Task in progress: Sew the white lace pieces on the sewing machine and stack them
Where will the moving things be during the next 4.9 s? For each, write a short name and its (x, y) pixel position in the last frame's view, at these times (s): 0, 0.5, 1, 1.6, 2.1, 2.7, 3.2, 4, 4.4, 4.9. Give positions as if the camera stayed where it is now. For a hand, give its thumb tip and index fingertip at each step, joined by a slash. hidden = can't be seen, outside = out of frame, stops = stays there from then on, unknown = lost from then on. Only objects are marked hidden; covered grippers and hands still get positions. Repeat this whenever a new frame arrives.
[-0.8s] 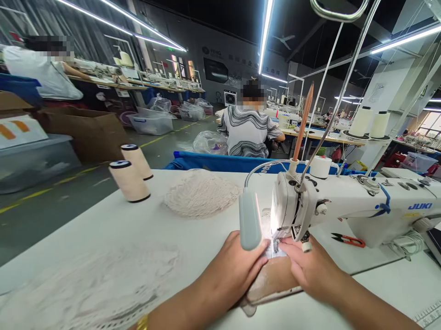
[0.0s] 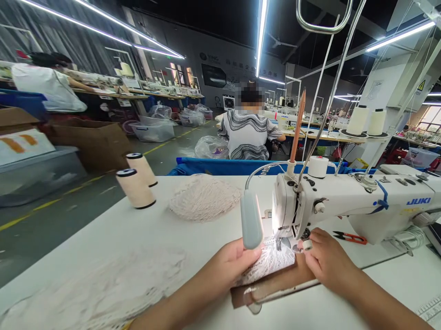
white lace piece: (267, 259) (271, 261) (277, 273) (275, 272) (273, 272) (275, 273) (257, 313) (265, 305) stops
red thread snips: (351, 237) (342, 241) hidden hidden hidden hidden (292, 291) (278, 315) stops
left hand: (267, 247)/(258, 263) (274, 261)/(263, 274) (281, 282)/(267, 295) (282, 283)/(268, 297) (284, 286)/(269, 299) (278, 287)/(268, 303) (253, 291)/(239, 293) (251, 309)/(258, 317) (262, 301)/(257, 322) (268, 298)/(261, 322)
right hand: (310, 249)/(305, 262) (340, 237)/(338, 245) (282, 285)/(287, 279) (277, 287)/(288, 279) (272, 291)/(287, 283) (275, 290)/(289, 283) (283, 310)/(285, 292) (279, 320)/(286, 323) (279, 319)/(286, 324) (276, 324)/(278, 318)

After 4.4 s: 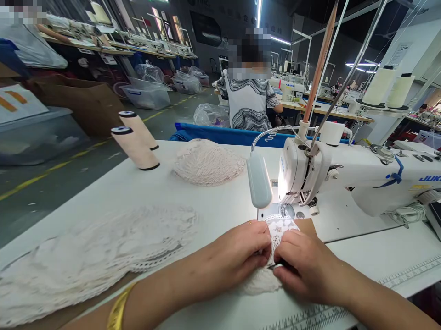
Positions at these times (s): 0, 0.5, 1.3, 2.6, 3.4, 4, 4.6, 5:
red thread snips: (280, 265) (279, 265) (334, 225) stops
left hand: (266, 254)/(262, 269) (272, 252)/(266, 269) (252, 241)/(249, 251) (275, 233)/(270, 243) (275, 231)/(269, 246) (278, 233)/(282, 235) (275, 234)/(264, 242) (275, 233)/(268, 237)
right hand: (281, 268)/(287, 272) (278, 272)/(280, 268) (282, 265)/(279, 270) (280, 239)/(284, 244) (282, 229)/(280, 237) (282, 232)/(283, 242) (281, 233)/(280, 241) (281, 234)/(280, 240)

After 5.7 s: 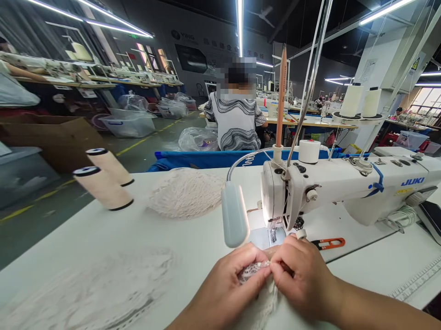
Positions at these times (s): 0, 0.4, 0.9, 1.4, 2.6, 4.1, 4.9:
white lace piece: (262, 289) (263, 282) (271, 277) (272, 265) (268, 249) (266, 241) (262, 229)
left hand: (268, 265)/(265, 282) (262, 258)/(258, 263) (262, 267)/(267, 278) (264, 256)/(268, 267) (256, 270)/(263, 279) (258, 266)/(275, 268) (261, 251)/(271, 256)
right hand: (279, 260)/(282, 275) (279, 258)/(282, 263) (282, 259)/(286, 273) (288, 253)/(286, 262) (283, 255)/(282, 265) (288, 259)/(288, 270) (287, 252)/(283, 259)

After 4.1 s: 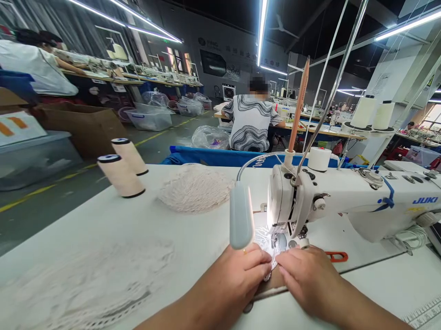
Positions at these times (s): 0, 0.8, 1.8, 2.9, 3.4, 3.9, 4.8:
white lace piece: (267, 246) (264, 232) (284, 272) (281, 261) (280, 258) (279, 248) (270, 240)
left hand: (257, 272)/(274, 275) (261, 256)/(270, 263) (253, 264)/(247, 290) (264, 284)/(273, 284) (262, 277)/(273, 276) (263, 276)/(268, 283) (277, 214)/(274, 212)
right hand: (288, 268)/(287, 280) (287, 260)/(283, 268) (308, 247)/(306, 249) (295, 269)/(287, 279) (297, 264)/(287, 270) (294, 271)/(287, 278) (297, 253)/(288, 260)

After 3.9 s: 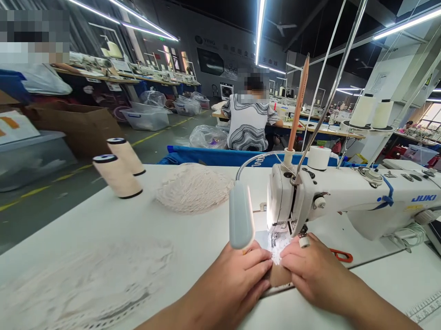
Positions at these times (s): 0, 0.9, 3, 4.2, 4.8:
white lace piece: (278, 247) (270, 240) hidden hidden hidden
left hand: (263, 276)/(268, 282) (276, 213)/(273, 212) (150, 323)/outside (270, 268)/(264, 279) (263, 264)/(268, 282)
right hand: (293, 271)/(286, 278) (297, 252)/(288, 259) (319, 276)/(306, 271) (274, 282)/(277, 265) (281, 260)/(277, 257)

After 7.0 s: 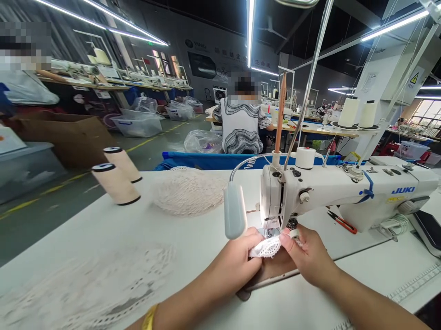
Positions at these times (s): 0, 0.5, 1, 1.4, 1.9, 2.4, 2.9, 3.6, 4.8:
white lace piece: (267, 246) (266, 253) (272, 254) (271, 249) (270, 245) (267, 244) (266, 241) (262, 230) (272, 279)
left hand: (256, 260)/(253, 262) (267, 262)/(257, 279) (251, 273)/(267, 283) (255, 262)/(263, 270) (265, 256)/(262, 277) (259, 258)/(267, 270) (253, 269)/(269, 268) (261, 246)/(270, 253) (262, 272)/(267, 279)
right hand: (282, 235)/(282, 246) (280, 243)/(288, 257) (275, 266)/(290, 276) (268, 270)/(275, 260) (284, 259)/(277, 270) (285, 264)/(275, 269) (286, 264)/(277, 272) (287, 253)/(272, 250) (287, 267)/(278, 279)

